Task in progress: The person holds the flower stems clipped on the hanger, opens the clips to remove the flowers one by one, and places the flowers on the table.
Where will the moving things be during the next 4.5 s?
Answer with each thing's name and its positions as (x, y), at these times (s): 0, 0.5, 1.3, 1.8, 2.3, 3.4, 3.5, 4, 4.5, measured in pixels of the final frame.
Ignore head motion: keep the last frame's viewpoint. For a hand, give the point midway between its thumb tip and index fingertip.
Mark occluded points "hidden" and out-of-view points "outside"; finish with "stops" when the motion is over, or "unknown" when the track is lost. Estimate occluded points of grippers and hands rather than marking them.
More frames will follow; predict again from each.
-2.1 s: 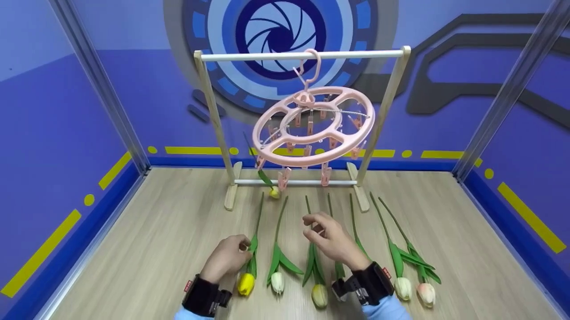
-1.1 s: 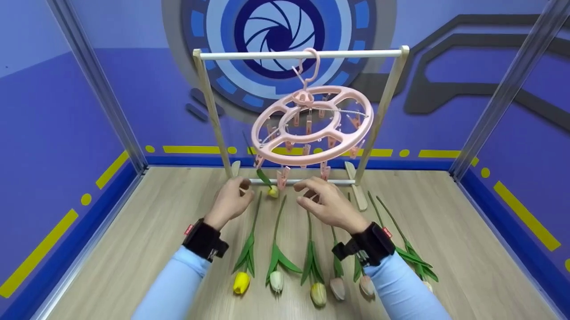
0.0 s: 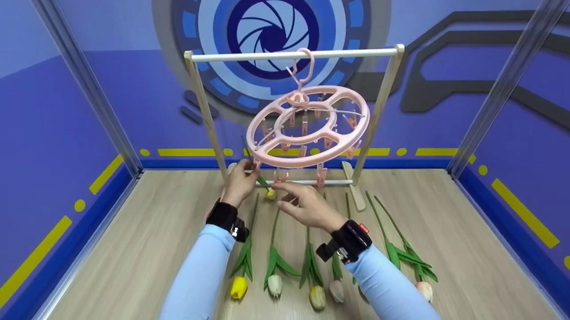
pale yellow tulip: (258, 175) (262, 180) (262, 191) (267, 198) (270, 204) (278, 207) (279, 208) (282, 210) (285, 212)
left hand: (261, 171) (266, 174) (266, 179) (274, 186) (279, 193) (287, 198) (287, 197) (286, 205) (290, 214)
right hand: (277, 198) (283, 201) (283, 206) (287, 198) (293, 189) (293, 187) (294, 188) (297, 187) (299, 188)

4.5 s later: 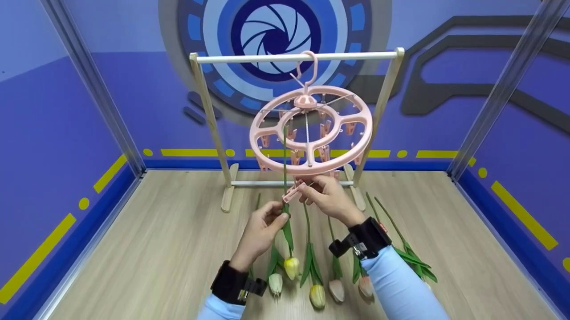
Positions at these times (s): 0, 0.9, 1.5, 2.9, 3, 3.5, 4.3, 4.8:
right hand: (300, 187) (299, 189) (294, 187) (300, 199) stops

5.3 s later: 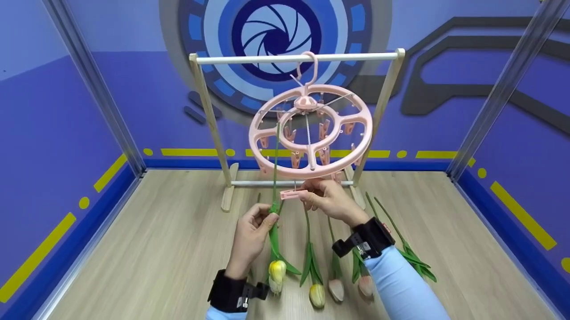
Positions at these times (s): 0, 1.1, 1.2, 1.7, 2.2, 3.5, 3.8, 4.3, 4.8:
pale yellow tulip: (273, 209) (250, 209) (248, 210) (238, 212) (228, 217) (223, 230) (223, 232) (224, 236) (224, 238)
left hand: (281, 216) (257, 215) (255, 216) (245, 217) (235, 221) (228, 235) (226, 238) (226, 244) (225, 247)
right hand: (302, 199) (303, 193) (304, 192) (306, 193) (313, 198) (320, 225) (316, 231) stops

